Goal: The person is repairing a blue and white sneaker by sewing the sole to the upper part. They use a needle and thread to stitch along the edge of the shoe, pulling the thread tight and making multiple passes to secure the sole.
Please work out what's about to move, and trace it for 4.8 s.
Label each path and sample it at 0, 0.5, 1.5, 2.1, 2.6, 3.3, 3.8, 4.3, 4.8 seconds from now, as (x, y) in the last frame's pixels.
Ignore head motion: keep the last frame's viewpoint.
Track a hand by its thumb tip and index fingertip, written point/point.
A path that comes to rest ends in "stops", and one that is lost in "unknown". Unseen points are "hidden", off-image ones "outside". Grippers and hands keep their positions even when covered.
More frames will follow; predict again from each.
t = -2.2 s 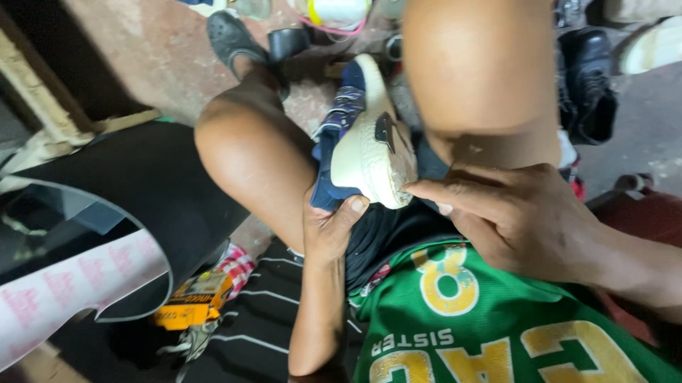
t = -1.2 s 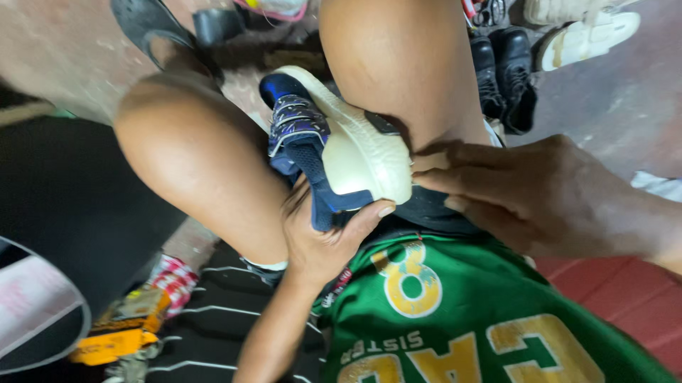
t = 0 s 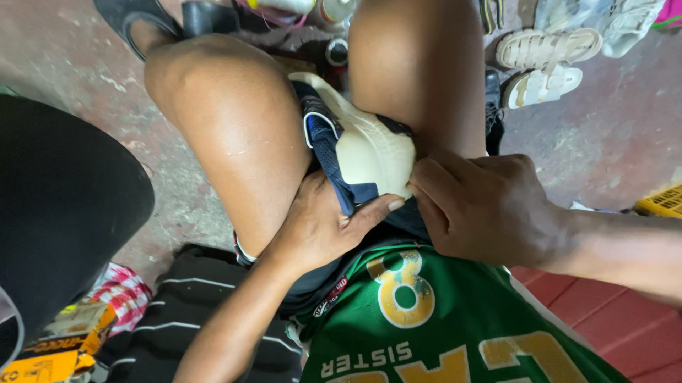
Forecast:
blue and white sneaker: (354, 147) (355, 127) (349, 122) (346, 124) (351, 122) (347, 123) (354, 124) (372, 129) (379, 122)
stitching awl needle: hidden hidden (443, 166) hidden hidden hidden hidden (481, 177) (484, 167)
left hand: (396, 203)/(389, 174) (398, 192)/(388, 172) (401, 187)/(396, 171) (403, 193)/(393, 177) (410, 187)/(397, 169) (405, 183)/(392, 166) (407, 193)/(393, 170) (174, 226)/(169, 222) (395, 179)/(392, 162)
right hand: (424, 186)/(430, 184) (448, 184)/(451, 170) (432, 172)/(459, 158) (454, 182)/(452, 173) (453, 192)/(448, 178) (444, 187)/(444, 180) (448, 188)/(449, 180) (486, 172)/(474, 167) (498, 167)/(482, 164)

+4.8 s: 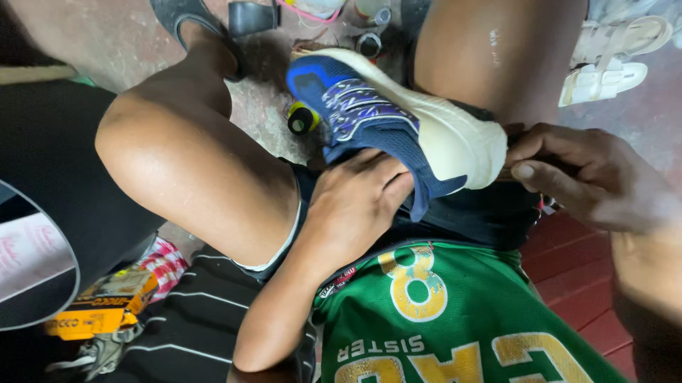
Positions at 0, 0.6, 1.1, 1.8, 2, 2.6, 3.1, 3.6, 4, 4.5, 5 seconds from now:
blue and white sneaker: (403, 126) (390, 139) (378, 136) (369, 139) (368, 138) (370, 137) (375, 145) (373, 147) (379, 145) (405, 124) (405, 124)
stitching awl needle: (508, 172) (484, 177) (464, 175) hidden hidden hidden hidden hidden (521, 154) (516, 174) (473, 188)
black sewing thread: hidden hidden hidden hidden hidden hidden hidden hidden (476, 168) (468, 177) (454, 180)
left hand: (413, 179)/(411, 163) (380, 178)/(378, 198) (377, 170)/(391, 174) (389, 187)/(394, 183) (390, 188)/(394, 184) (386, 181)/(385, 183) (396, 186)/(395, 183) (390, 185)/(395, 180) (372, 186)/(379, 186) (483, 222)/(475, 194) (426, 196)/(427, 175)
right hand: (523, 172)/(507, 170) (492, 182)/(481, 172) (476, 179)/(467, 166) (462, 188)/(461, 177) (461, 189)/(460, 177) (472, 178)/(472, 168) (465, 190)/(474, 176) (463, 192)/(511, 161) (522, 162)/(567, 152) (500, 191)/(544, 173) (455, 202)/(458, 164)

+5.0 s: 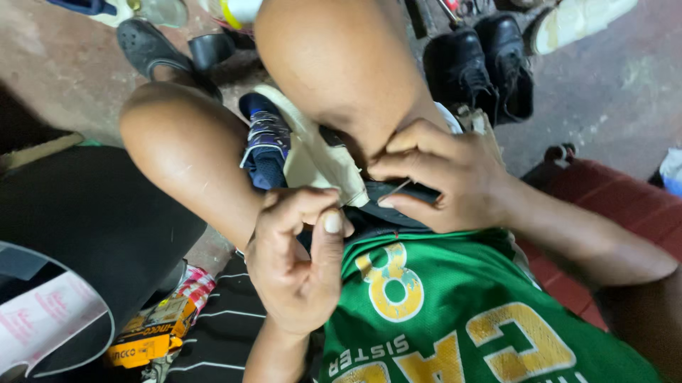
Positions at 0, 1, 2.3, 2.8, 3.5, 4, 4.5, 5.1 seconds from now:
blue and white sneaker: (300, 151) (300, 151) (301, 165) (307, 168) (302, 173) (306, 161) (312, 160) (325, 165)
stitching awl needle: (399, 188) hidden (401, 184) (408, 180) (414, 177) (418, 175) (430, 196) hidden
black sewing thread: (369, 188) (386, 164) (387, 188) (319, 213) (251, 237) (216, 226) (235, 225) (246, 233)
left hand: (337, 213)/(326, 197) (405, 220)/(348, 142) (301, 212)/(306, 187) (300, 219)/(300, 213) (194, 252)/(193, 286) (286, 233)/(291, 202) (326, 217)/(325, 215) (341, 220)/(344, 203)
right hand: (387, 204)/(377, 169) (370, 165)/(366, 163) (368, 212)/(364, 150) (380, 205)/(376, 150) (374, 208)/(366, 152) (380, 197)/(379, 138) (390, 207)/(389, 160) (393, 255)/(377, 236)

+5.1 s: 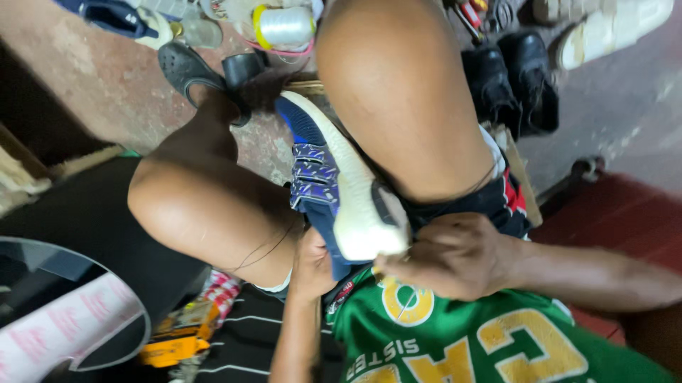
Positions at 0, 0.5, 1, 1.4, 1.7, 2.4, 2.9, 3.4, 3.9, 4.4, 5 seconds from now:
blue and white sneaker: (341, 186) (350, 210) (352, 246) (352, 252) (346, 233) (345, 239) (350, 227) (352, 225) (348, 229) (351, 225) (314, 182)
stitching awl needle: hidden hidden (428, 329) (431, 297) (443, 245) (457, 249) (477, 241) (475, 240) (451, 242) (451, 232) hidden
black sewing thread: (266, 249) hidden hidden hidden hidden hidden hidden (495, 222) (455, 234) (454, 224) hidden
left hand: (356, 236)/(358, 220) (359, 274)/(361, 252) (373, 282)/(374, 267) (373, 281)/(375, 272) (359, 267)/(359, 261) (354, 267)/(351, 255) (356, 262)/(363, 251) (360, 263)/(355, 257) (363, 268)/(360, 273) (368, 300)/(367, 262) (299, 260)/(306, 218)
right hand: (406, 273)/(390, 255) (399, 335)/(382, 322) (398, 315)/(398, 313) (403, 315)/(394, 302) (432, 280)/(399, 202) (437, 272)/(441, 271) (464, 267)/(461, 259) (480, 243)/(483, 260) (434, 249)/(448, 268) (438, 236)/(455, 255) (418, 173)/(393, 149)

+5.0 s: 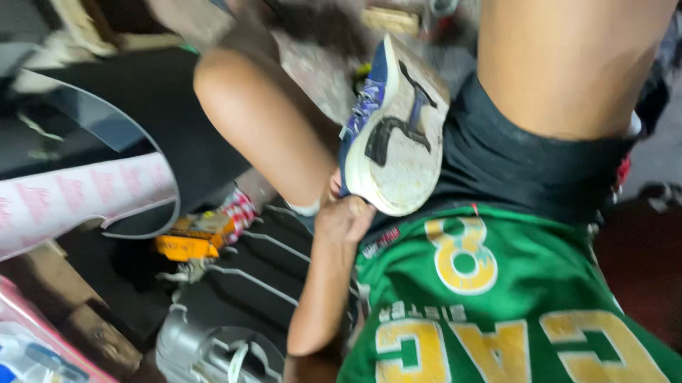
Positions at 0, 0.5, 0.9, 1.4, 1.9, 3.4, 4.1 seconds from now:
blue and white sneaker: (394, 128) (398, 126) (401, 121) (386, 126) (395, 130) (397, 120) (426, 91)
stitching awl needle: hidden hidden hidden (453, 184) (480, 189) hidden hidden
left hand: (357, 202)/(371, 165) (361, 215)/(378, 155) (376, 210)/(386, 165) (425, 201)/(426, 183) (442, 207)/(440, 189) (443, 203)/(421, 192) (311, 188)/(318, 177)
right hand: (567, 119)/(530, 92) (445, 224)/(419, 209) (450, 216)/(424, 197) (492, 201)/(469, 179) (504, 205)/(493, 191) (500, 188)/(500, 175) (560, 148)/(552, 146)

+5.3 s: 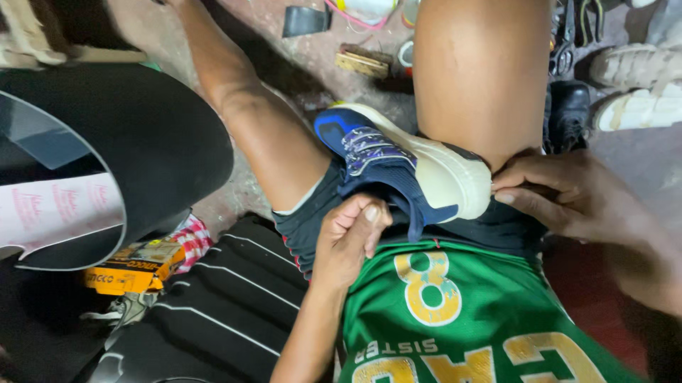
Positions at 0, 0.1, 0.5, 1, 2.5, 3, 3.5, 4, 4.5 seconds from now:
blue and white sneaker: (405, 168) (409, 169) (404, 175) (398, 177) (393, 173) (392, 171) (386, 186) (396, 162) (396, 162)
left hand: (372, 205)/(387, 217) (384, 203)/(397, 210) (390, 205)/(387, 213) (409, 212)/(417, 207) (416, 207)/(424, 204) (414, 208)/(422, 207) (393, 217)/(394, 210) (428, 236)/(424, 217) (472, 216)/(466, 206)
right hand: (502, 198)/(495, 187) (506, 198)/(497, 188) (497, 209)/(485, 197) (500, 214)/(477, 198) (471, 218)/(494, 191) (468, 211)/(508, 182) (511, 187)/(562, 179) (490, 208)/(544, 194) (483, 201)/(531, 190)

